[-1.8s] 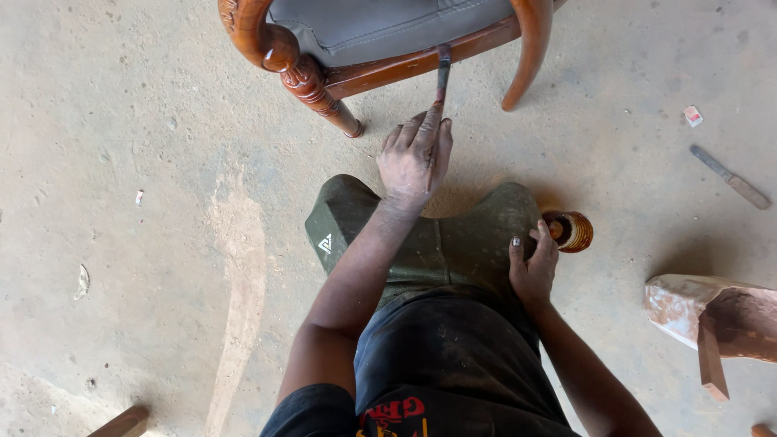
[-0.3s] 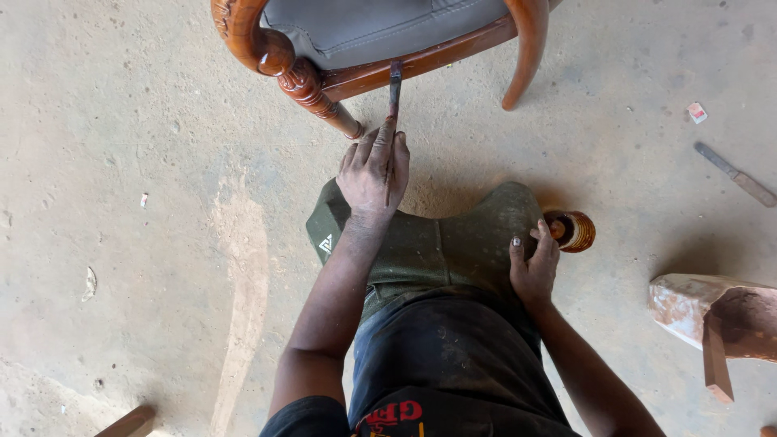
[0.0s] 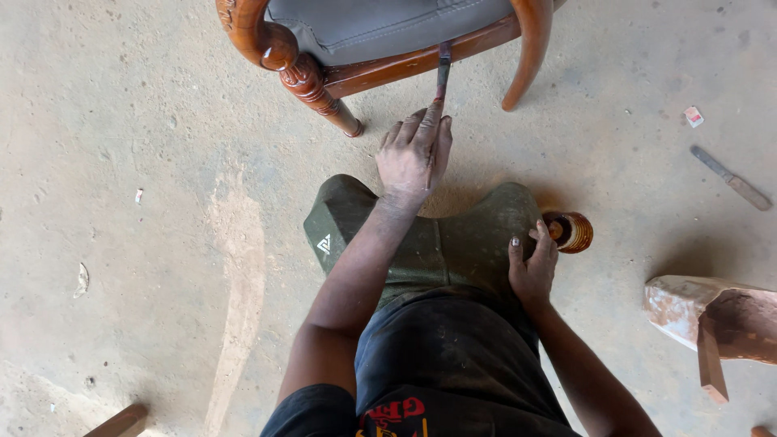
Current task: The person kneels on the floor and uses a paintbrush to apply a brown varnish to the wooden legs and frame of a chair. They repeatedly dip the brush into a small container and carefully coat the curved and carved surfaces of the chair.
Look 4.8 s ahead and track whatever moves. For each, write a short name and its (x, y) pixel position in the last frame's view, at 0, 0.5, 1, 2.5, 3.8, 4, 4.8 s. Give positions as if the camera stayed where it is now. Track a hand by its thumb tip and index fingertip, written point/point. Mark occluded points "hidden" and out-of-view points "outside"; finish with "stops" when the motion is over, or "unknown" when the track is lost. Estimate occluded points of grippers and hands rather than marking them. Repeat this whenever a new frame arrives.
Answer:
thin paintbrush: (438, 112) (376, 166) (388, 137) (323, 155) (440, 117) (466, 99) (465, 94)
left hand: (441, 122)/(429, 105) (379, 177)/(371, 162) (392, 146)/(384, 128) (330, 158)/(323, 148) (441, 125)/(434, 109) (471, 106)/(465, 85) (469, 104)/(463, 86)
right hand: (514, 243)/(540, 224) (500, 217)/(500, 212) (464, 196)/(468, 199) (500, 220)/(507, 217) stops

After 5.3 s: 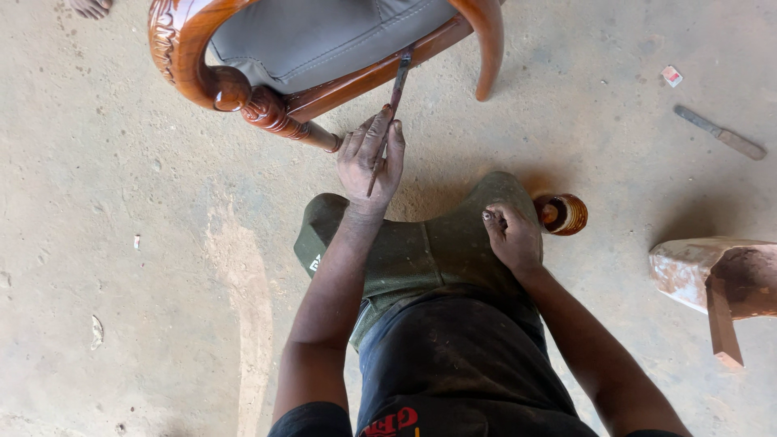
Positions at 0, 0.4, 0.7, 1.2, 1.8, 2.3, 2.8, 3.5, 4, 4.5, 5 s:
thin paintbrush: (390, 119) (354, 139) (327, 153) (299, 163) (302, 173) (389, 204) (466, 205) (528, 222) (527, 222) (489, 236) (504, 243)
left hand: (396, 126)/(387, 110) (361, 144)/(351, 130) (334, 158)/(322, 144) (307, 167)/(292, 154) (308, 174)/(293, 163) (386, 209)/(385, 201) (473, 206)/(476, 197) (547, 225)/(546, 213) (538, 226)/(536, 215) (500, 239)/(497, 228) (500, 247)/(511, 244)
right hand: (485, 214)/(491, 208) (485, 213)/(492, 207) (486, 213)/(492, 208) (486, 211)/(492, 206) (489, 209)/(495, 205) (565, 206)/(587, 215) (576, 212)/(589, 205) (582, 223)/(612, 203) (580, 222)/(607, 201) stops

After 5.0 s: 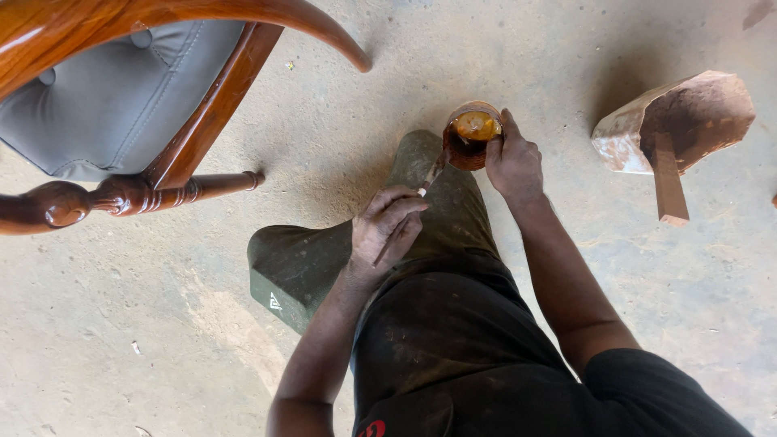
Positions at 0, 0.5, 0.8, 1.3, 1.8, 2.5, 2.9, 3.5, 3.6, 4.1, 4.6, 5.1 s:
thin paintbrush: (414, 204) (365, 186) (329, 91) (392, 68) (380, 23) outside outside stops
small round varnish container: (474, 135) (483, 130) (490, 145) (495, 154) stops
left hand: (415, 209)/(418, 202) (387, 180)/(380, 167) (344, 108)/(337, 88) (381, 74)/(388, 54) (386, 34)/(378, 24) outside outside outside/(364, 3) outside/(364, 3) outside outside/(368, 6) outside/(364, 2)
right hand: (497, 137)/(510, 112) (504, 132)/(511, 112) (503, 145)/(505, 137) (499, 149)/(511, 148) (520, 144)/(558, 144) (462, 180)/(482, 153) (462, 179)/(482, 154) (460, 178)/(481, 153) (460, 177)/(480, 153) (459, 177)/(479, 153) (459, 177)/(479, 153) (459, 182)/(477, 159)

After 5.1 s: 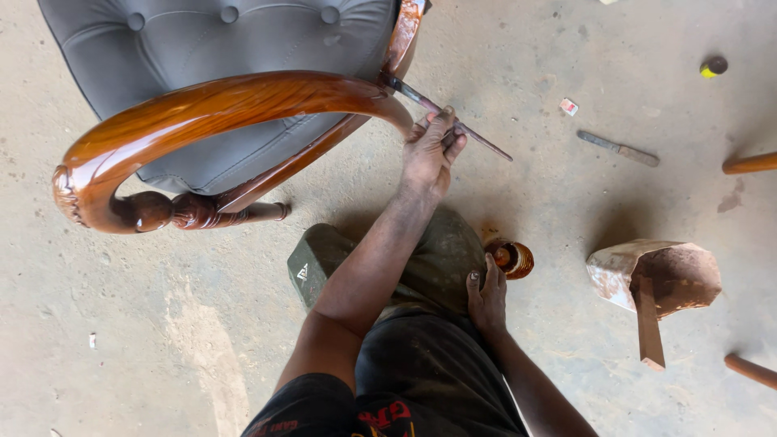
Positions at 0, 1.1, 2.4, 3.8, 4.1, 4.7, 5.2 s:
thin paintbrush: (448, 118) (419, 217) (371, 251) stops
left hand: (447, 112)/(445, 119) (423, 227)/(418, 220) (377, 258)/(371, 250) stops
right hand: (473, 271)/(490, 254) (458, 194)/(469, 165) (436, 95)/(409, 68) (447, 87)/(411, 56) (444, 89)/(406, 60) (455, 73)/(419, 42) (425, 109)/(399, 74)

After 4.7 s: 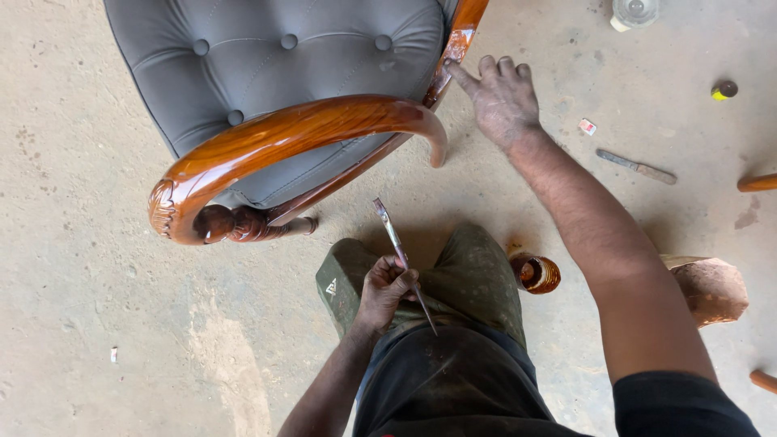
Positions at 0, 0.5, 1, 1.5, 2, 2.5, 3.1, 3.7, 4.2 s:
thin paintbrush: (406, 266) (406, 265) (401, 268) (402, 268) (397, 269) (364, 292) (437, 282) (446, 279) (473, 284)
small round varnish container: (535, 273) (535, 273) (535, 273) (535, 273) (535, 273) (535, 273) (547, 282) (531, 261) (514, 262)
left hand: (412, 272)/(406, 266) (412, 272)/(405, 265) (407, 275)/(401, 267) (408, 274)/(401, 267) (405, 276)/(397, 271) (366, 294)/(365, 279) (439, 282)/(444, 271) (448, 280)/(448, 271) (480, 287)/(478, 276)
right hand: (486, 98)/(452, 70) (457, 131)/(434, 99) (470, 120)/(450, 100) (459, 135)/(434, 102) (462, 140)/(461, 120) (403, 221)/(397, 200) (534, 275)/(580, 269) (536, 264)/(543, 246) (531, 265)/(546, 238)

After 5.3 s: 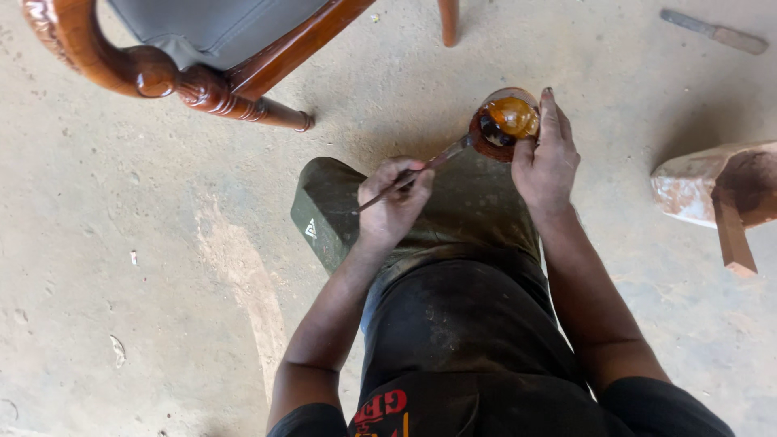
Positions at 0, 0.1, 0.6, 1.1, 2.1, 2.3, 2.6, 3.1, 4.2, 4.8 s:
thin paintbrush: (413, 175) (407, 178) (416, 190) (318, 128) (298, 115) (285, 129) (288, 129) (266, 143) (350, 78) (278, 134)
small round varnish container: (505, 124) (506, 124) (502, 121) (497, 140) (499, 140) (500, 140) (499, 138) (498, 135) (510, 135) (507, 135)
left hand: (431, 176)/(420, 167) (420, 179)/(412, 172) (418, 193)/(416, 187) (325, 133)/(318, 118) (310, 121)/(290, 103) (294, 134)/(276, 117) (302, 131)/(285, 116) (277, 147)/(253, 133) (362, 88)/(347, 68) (290, 141)/(268, 125)
right hand: (534, 137)/(551, 91) (533, 139)/(550, 91) (529, 133)/(547, 89) (528, 147)/(541, 109) (532, 147)/(545, 108) (533, 148)/(546, 108) (532, 145)/(545, 106) (532, 142)/(546, 103) (541, 144)/(558, 106) (539, 143)/(555, 103)

